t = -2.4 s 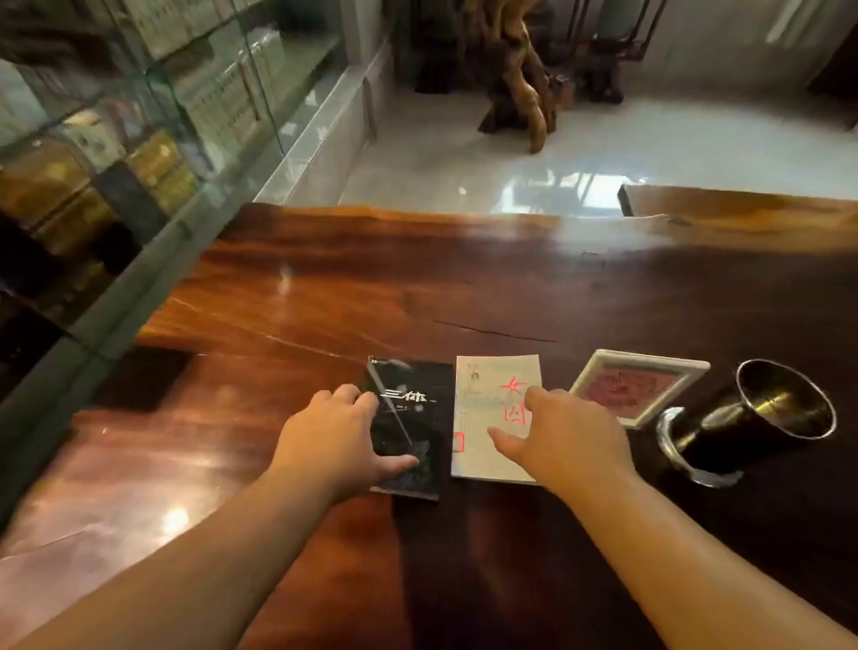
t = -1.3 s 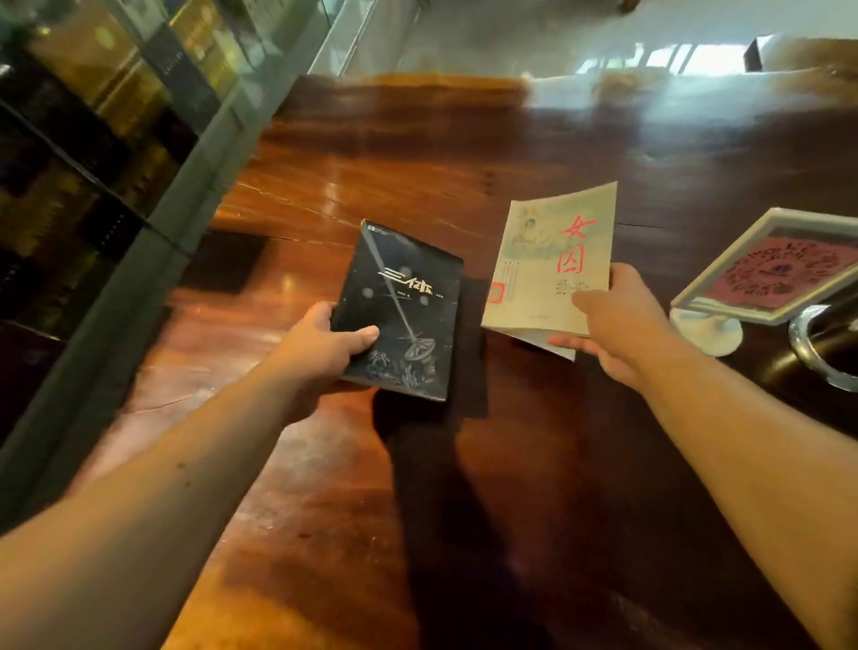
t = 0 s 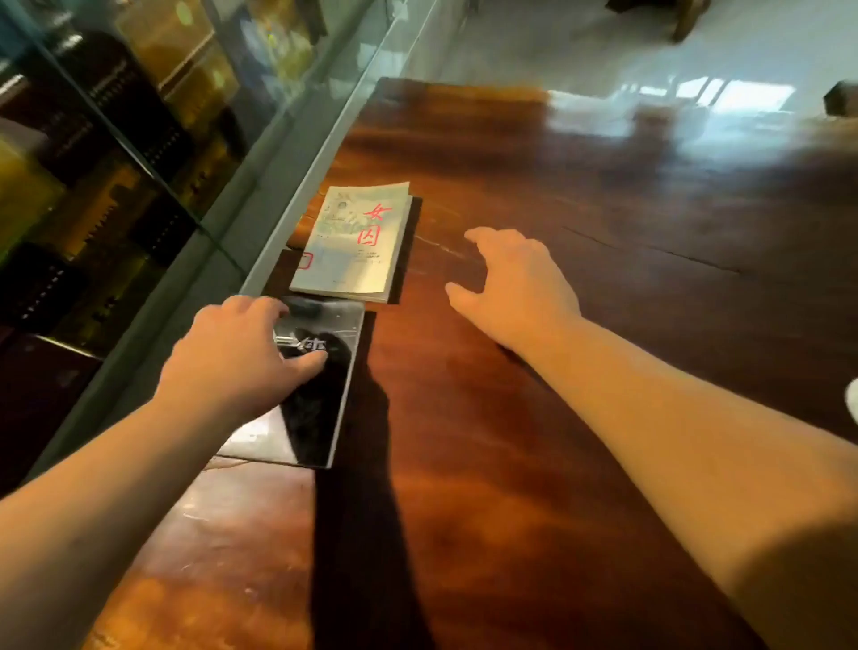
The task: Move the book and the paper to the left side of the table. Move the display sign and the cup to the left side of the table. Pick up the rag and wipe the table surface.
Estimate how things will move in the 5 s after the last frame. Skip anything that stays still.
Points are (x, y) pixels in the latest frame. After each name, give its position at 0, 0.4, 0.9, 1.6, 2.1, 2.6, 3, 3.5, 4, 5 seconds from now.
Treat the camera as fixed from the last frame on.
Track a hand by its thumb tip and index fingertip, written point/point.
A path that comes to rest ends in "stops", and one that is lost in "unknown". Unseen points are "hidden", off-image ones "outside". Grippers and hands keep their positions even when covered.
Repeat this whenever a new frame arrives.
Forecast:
white-framed red display sign: outside outside outside (607, 229) (438, 227) (427, 232) stops
tall metal cup: outside outside outside (681, 256) (533, 253) stops
left hand: (334, 353)/(286, 314) outside outside (662, 167)/(646, 156) (439, 175)/(430, 169) (470, 225)/(440, 138) outside unknown
right hand: (445, 284)/(467, 227) outside outside (823, 247)/(818, 251) (568, 244)/(569, 238) (576, 294)/(612, 204) outside unknown

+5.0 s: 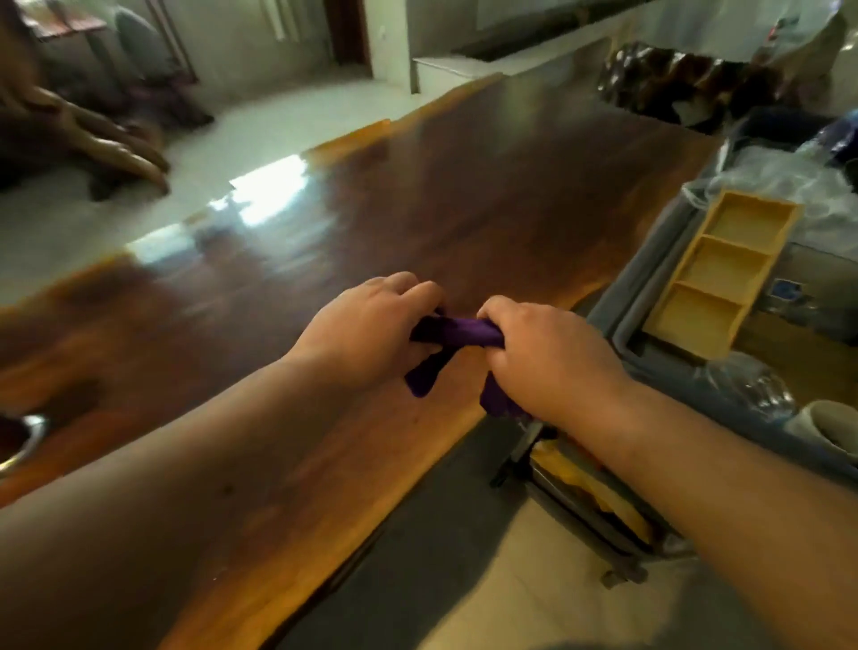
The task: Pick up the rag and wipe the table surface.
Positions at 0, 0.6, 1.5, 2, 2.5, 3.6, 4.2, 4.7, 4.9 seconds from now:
purple rag: (460, 343) outside outside outside outside (71, 530) (268, 359) (235, 390) (201, 407)
left hand: (441, 341)/(443, 309) outside outside outside outside outside (190, 466)/(137, 440) stops
right hand: (488, 336)/(479, 329) outside outside outside outside (81, 515)/(54, 513) (265, 347)/(265, 333) (231, 391)/(221, 380) (198, 411)/(183, 398)

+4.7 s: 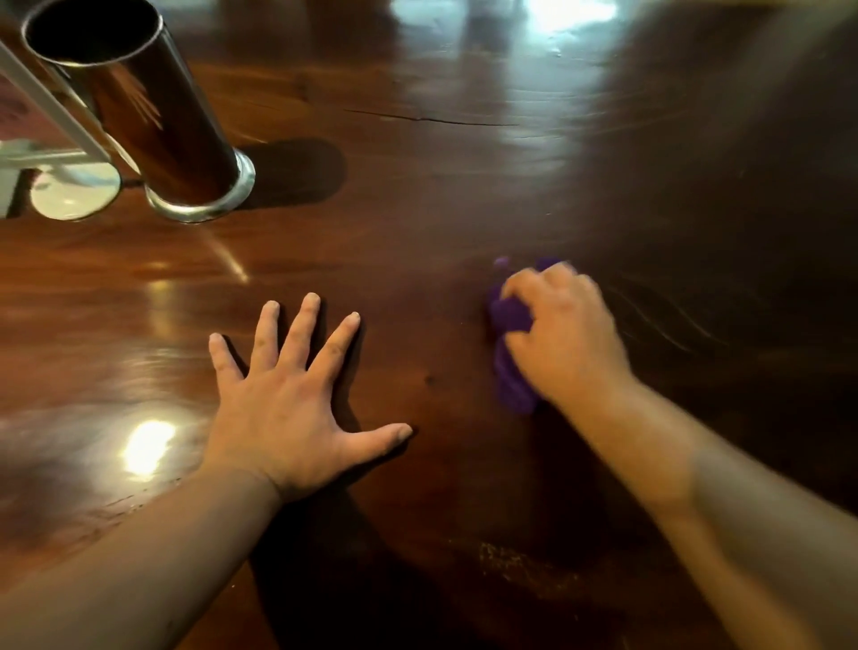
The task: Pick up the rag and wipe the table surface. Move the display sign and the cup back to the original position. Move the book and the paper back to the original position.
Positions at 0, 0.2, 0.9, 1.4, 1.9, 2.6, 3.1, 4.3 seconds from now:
white-framed red display sign: (30, 121) (30, 121) (30, 121) (30, 121) (30, 121) (433, 98) (509, 118) hidden
tall metal cup: (147, 113) (147, 113) (147, 113) (147, 113) (147, 113) (587, 127) (659, 144) hidden
purple rag: (520, 331) (458, 320) (450, 373) (429, 419) stops
left hand: (405, 425)/(354, 309) (407, 423)/(355, 308) (406, 424)/(355, 308) (160, 357)/(163, 310) outside outside (558, 6)/(530, 6) outside
right hand: (512, 328)/(508, 298) (451, 324)/(444, 288) (436, 384)/(422, 343) (265, 373)/(277, 313) (55, 124)/(41, 53) (628, 76)/(631, 74) (730, 112)/(718, 106) outside

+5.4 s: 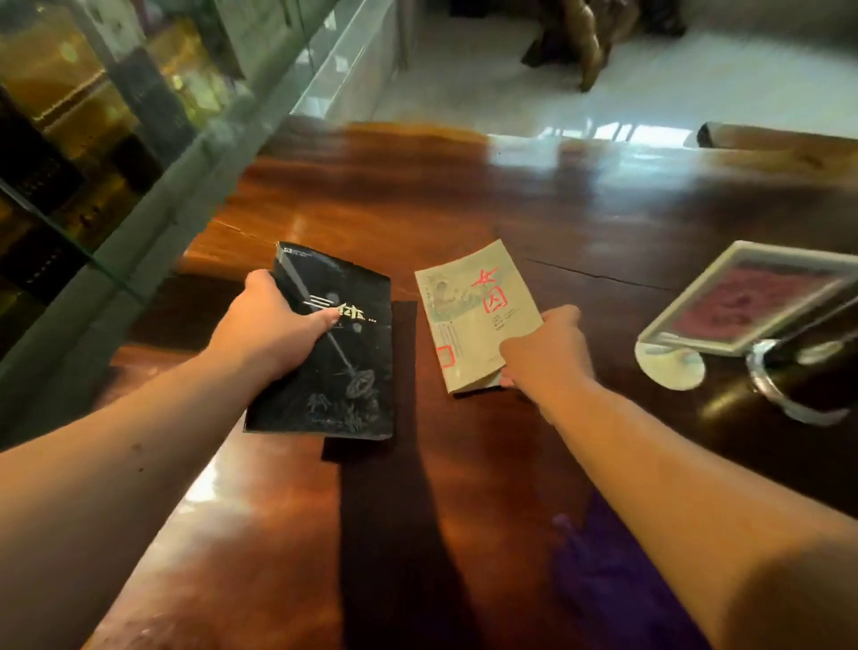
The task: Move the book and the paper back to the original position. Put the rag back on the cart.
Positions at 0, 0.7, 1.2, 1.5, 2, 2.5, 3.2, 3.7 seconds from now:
black book: (328, 344) (464, 438) (464, 438) (464, 438) (464, 438) hidden hidden hidden
beige booklet with red characters: (480, 316) (552, 357) (552, 357) (552, 357) (552, 357) hidden hidden hidden
purple rag: (619, 583) (619, 583) (619, 583) (619, 583) outside hidden hidden hidden
left hand: (340, 309)/(284, 293) (456, 338)/(413, 259) (582, 414)/(556, 281) (622, 586)/(597, 443) outside unknown
right hand: (517, 346)/(541, 322) (572, 377)/(603, 325) (611, 438)/(657, 320) (616, 622)/(642, 509) outside unknown

